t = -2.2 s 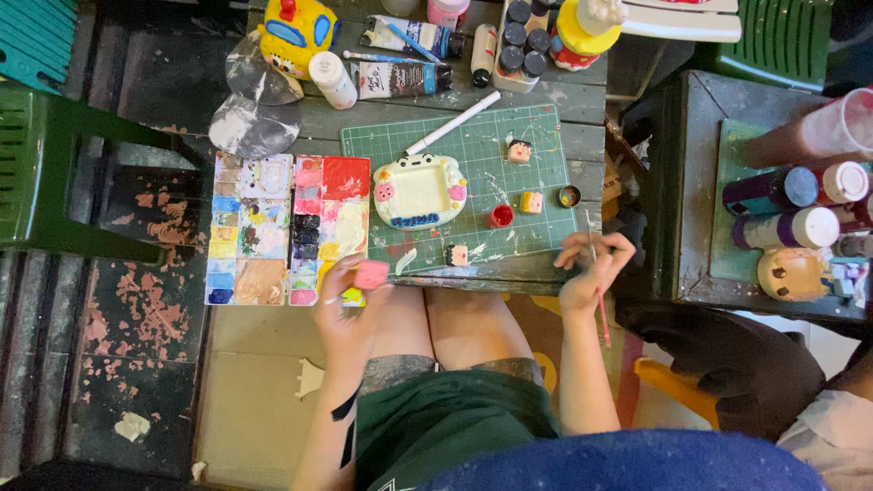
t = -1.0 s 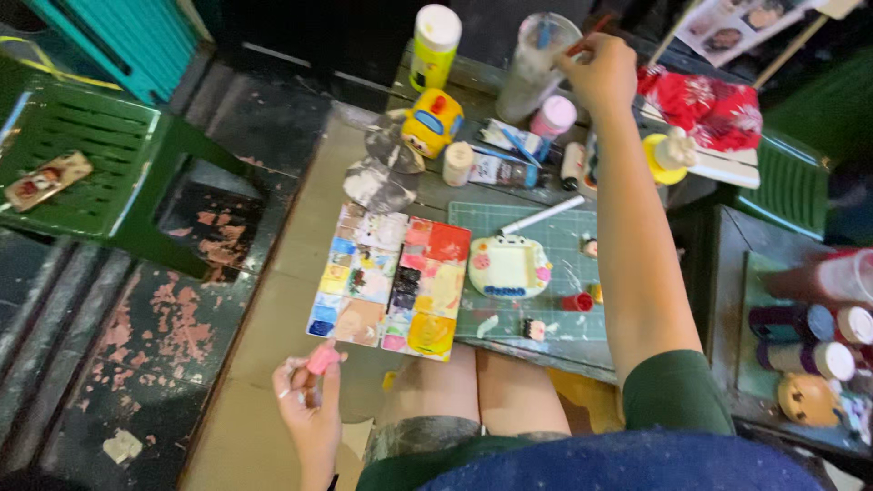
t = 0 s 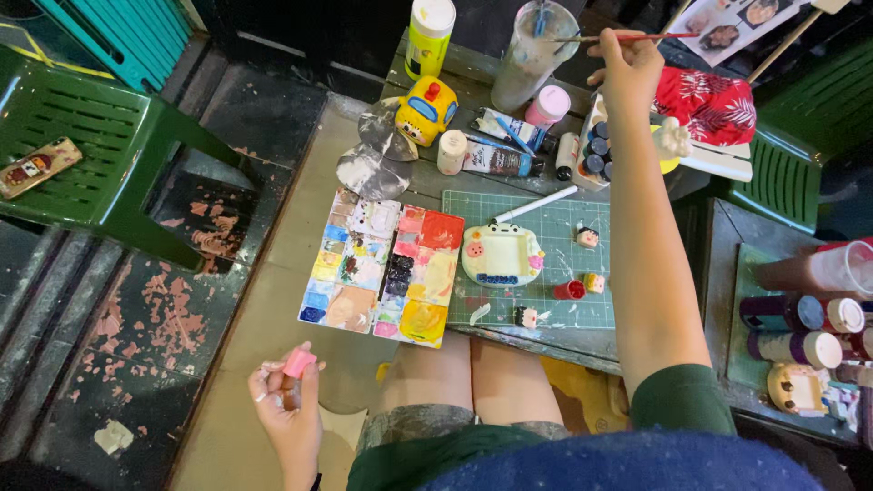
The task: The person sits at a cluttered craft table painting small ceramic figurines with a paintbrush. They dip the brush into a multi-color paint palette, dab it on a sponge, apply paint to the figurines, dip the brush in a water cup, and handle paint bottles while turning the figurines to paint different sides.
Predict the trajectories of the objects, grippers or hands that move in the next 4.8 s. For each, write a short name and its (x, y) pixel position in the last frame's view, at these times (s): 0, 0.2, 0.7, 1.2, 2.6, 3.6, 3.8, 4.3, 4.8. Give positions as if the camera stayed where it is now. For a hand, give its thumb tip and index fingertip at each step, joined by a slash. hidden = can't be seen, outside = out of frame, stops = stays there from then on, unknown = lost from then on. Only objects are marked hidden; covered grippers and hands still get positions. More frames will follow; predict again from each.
red-handled paintbrush: (622, 37) (621, 45) (503, 223) (452, 225) (560, 368) (563, 370) (562, 378) (590, 368) (579, 364)
pink cube figurine: (297, 363) (302, 365) (343, 340) (359, 341) (455, 382) (454, 388) (455, 389) (445, 378) (444, 379)
left hand: (310, 369)/(285, 366) (313, 369)/(289, 367) (350, 353)/(333, 339) (360, 356)/(349, 339) (454, 407)/(441, 370) (452, 412)/(441, 373) (453, 413)/(443, 374) (436, 399)/(432, 362) (430, 389)/(438, 360)
right hand: (605, 20)/(606, 25) (590, 34)/(595, 35) (474, 217)/(472, 215) (440, 227)/(444, 222) (522, 365)/(521, 370) (519, 372)/(520, 375) (518, 375)/(520, 376) (560, 357)/(554, 363) (548, 356)/(544, 360)

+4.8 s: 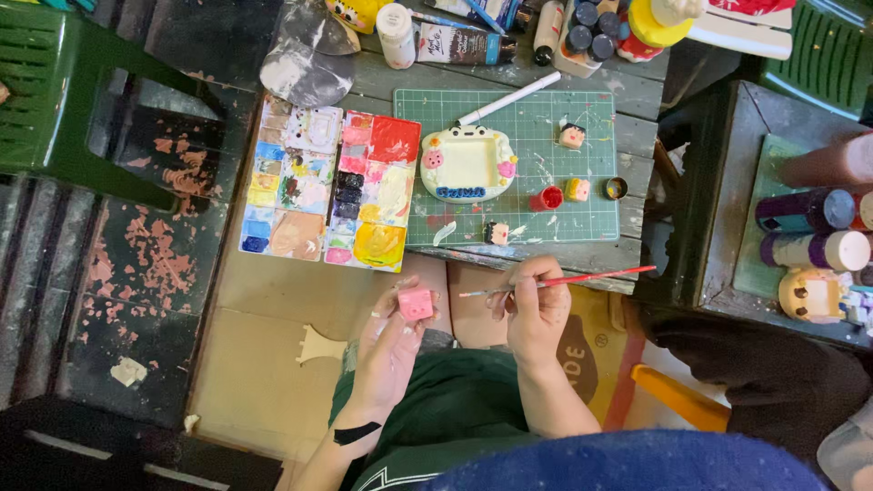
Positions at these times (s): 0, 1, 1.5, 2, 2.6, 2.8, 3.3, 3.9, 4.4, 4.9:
red-handled paintbrush: (558, 281) (545, 297) (549, 292) (543, 298) (538, 298) (580, 291) (688, 300) (628, 273) (622, 279) (630, 273)
pink cube figurine: (415, 304) (425, 306) (425, 307) (426, 307) (426, 307) (422, 304) (435, 289) (498, 157) (521, 129) (541, 119)
left hand: (399, 315)/(409, 286) (422, 325)/(420, 284) (421, 327)/(420, 286) (421, 328)/(421, 286) (420, 329)/(420, 288) (416, 325)/(415, 285) (431, 307)/(426, 263) (490, 182)/(496, 123) (502, 147)/(544, 107) (470, 253)/(458, 223)
right hand: (524, 275)/(520, 279) (497, 293)/(498, 294) (506, 288)/(506, 290) (499, 298)/(500, 299) (493, 298)/(493, 299) (536, 282)/(536, 285) (679, 272)/(677, 263) (630, 246)/(626, 238) (622, 250)/(618, 244) (630, 246)/(624, 241)

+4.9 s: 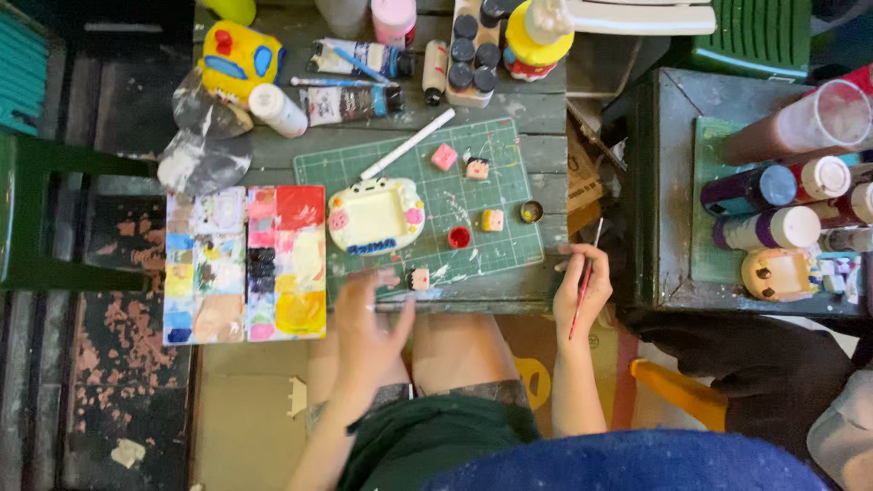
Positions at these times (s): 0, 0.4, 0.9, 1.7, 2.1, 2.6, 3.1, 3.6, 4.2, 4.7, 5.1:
red-handled paintbrush: (584, 281) (584, 274) (597, 265) (607, 256) (600, 258) (600, 258) outside outside outside outside outside
left hand: (407, 297)/(387, 271) (437, 291)/(407, 259) (426, 293)/(403, 256) (437, 278)/(415, 243) (435, 277)/(413, 240) (433, 278)/(412, 244) (443, 288)/(420, 247) (450, 295)/(427, 254) (449, 297)/(431, 256) (448, 297)/(430, 257) (444, 294)/(421, 256)
right hand: (579, 254)/(572, 249) (581, 250)/(575, 244) (592, 250)/(586, 238) (602, 232)/(608, 236) (595, 231)/(602, 235) (592, 234)/(599, 236) outside outside outside outside outside

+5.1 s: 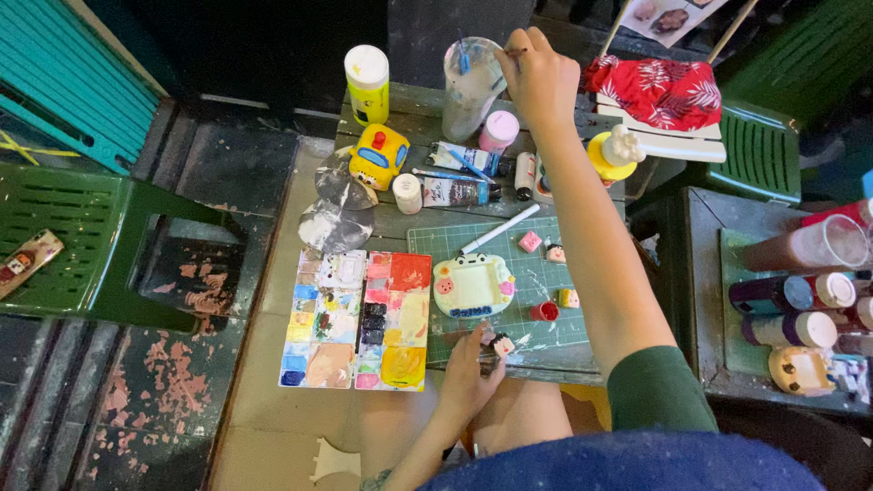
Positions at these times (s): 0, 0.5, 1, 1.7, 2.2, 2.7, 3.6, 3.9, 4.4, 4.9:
red-handled paintbrush: (510, 60) (506, 72) (457, 189) (360, 334) (354, 336) (352, 355) (478, 338) (576, 389) (566, 382) (570, 363)
black-haired cube head figurine: (502, 345) (503, 342) (363, 390) (327, 396) (338, 386) (334, 389) (374, 396) (488, 370) (506, 344) (505, 346)
left hand: (501, 362)/(486, 324) (502, 358)/(482, 320) (374, 397)/(332, 389) (336, 403)/(301, 402) (345, 395)/(314, 394) (344, 396)/(314, 403) (385, 401)/(357, 406) (491, 376)/(478, 358) (503, 355)/(487, 330) (319, 356)/(298, 349)
right hand: (494, 45)/(515, 51) (504, 73)/(514, 69) (438, 178)/(432, 183) (337, 347)/(338, 339) (334, 346)/(338, 341) (332, 357)/(334, 352) (450, 334)/(447, 333) (566, 379)/(558, 373) (558, 371)/(550, 368) (564, 357)/(558, 348)

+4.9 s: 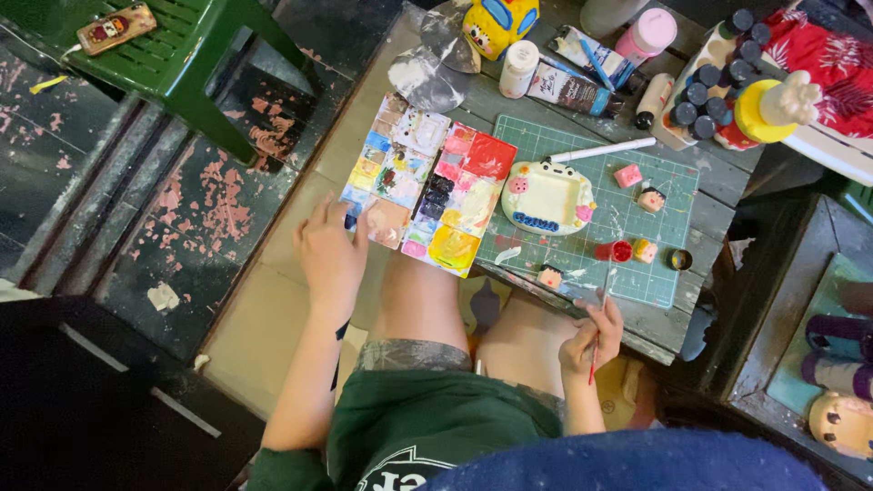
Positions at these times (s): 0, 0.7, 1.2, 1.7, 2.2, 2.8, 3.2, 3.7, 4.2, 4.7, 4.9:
red-handled paintbrush: (599, 325) (597, 325) (596, 327) (593, 325) (590, 325) (587, 327) (585, 328) (585, 328) stops
left hand: (361, 217)/(343, 202) (349, 213)/(341, 209) (351, 214)/(341, 203) (350, 187)/(357, 167) (356, 189)/(362, 174) (360, 163)/(367, 145) (362, 162)/(365, 144) (365, 154)/(365, 144) (359, 159)/(369, 148) (359, 210)/(351, 213) (392, 246)/(383, 250)
right hand: (595, 317)/(593, 306) (592, 323)/(590, 309) (591, 322)/(588, 308) (589, 321)/(586, 307) (586, 321)/(585, 308) (584, 322)/(582, 310) (584, 322)/(582, 310) (584, 321)/(580, 311) (585, 323)/(581, 311) (582, 322)/(576, 313) (580, 324)/(573, 314)

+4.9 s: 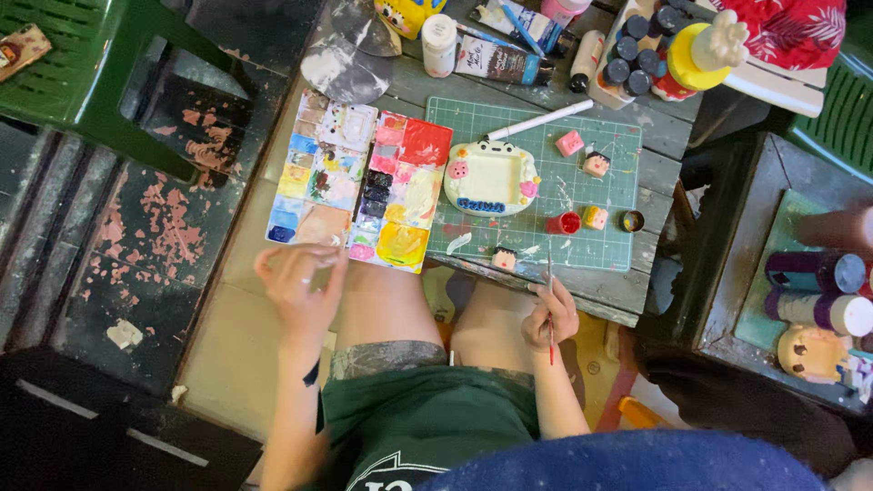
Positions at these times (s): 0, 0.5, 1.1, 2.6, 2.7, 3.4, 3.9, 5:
red-handled paintbrush: (550, 303) (566, 328) (579, 333) (575, 314) (575, 313) (575, 312) (573, 335) (578, 316)
left hand: (344, 250)/(334, 256) (435, 310)/(434, 306) (367, 217)/(362, 202) (369, 244)/(368, 229) (369, 243)/(368, 228) (369, 230)/(362, 229) (456, 313)/(447, 314) (488, 279)/(480, 242)
right hand: (550, 296)/(542, 287) (561, 326)/(562, 318) (572, 332)/(578, 321) (578, 307)/(569, 300) (577, 305)/(570, 299) (569, 305)/(567, 301) (566, 321)/(568, 327) (563, 303)/(566, 301)

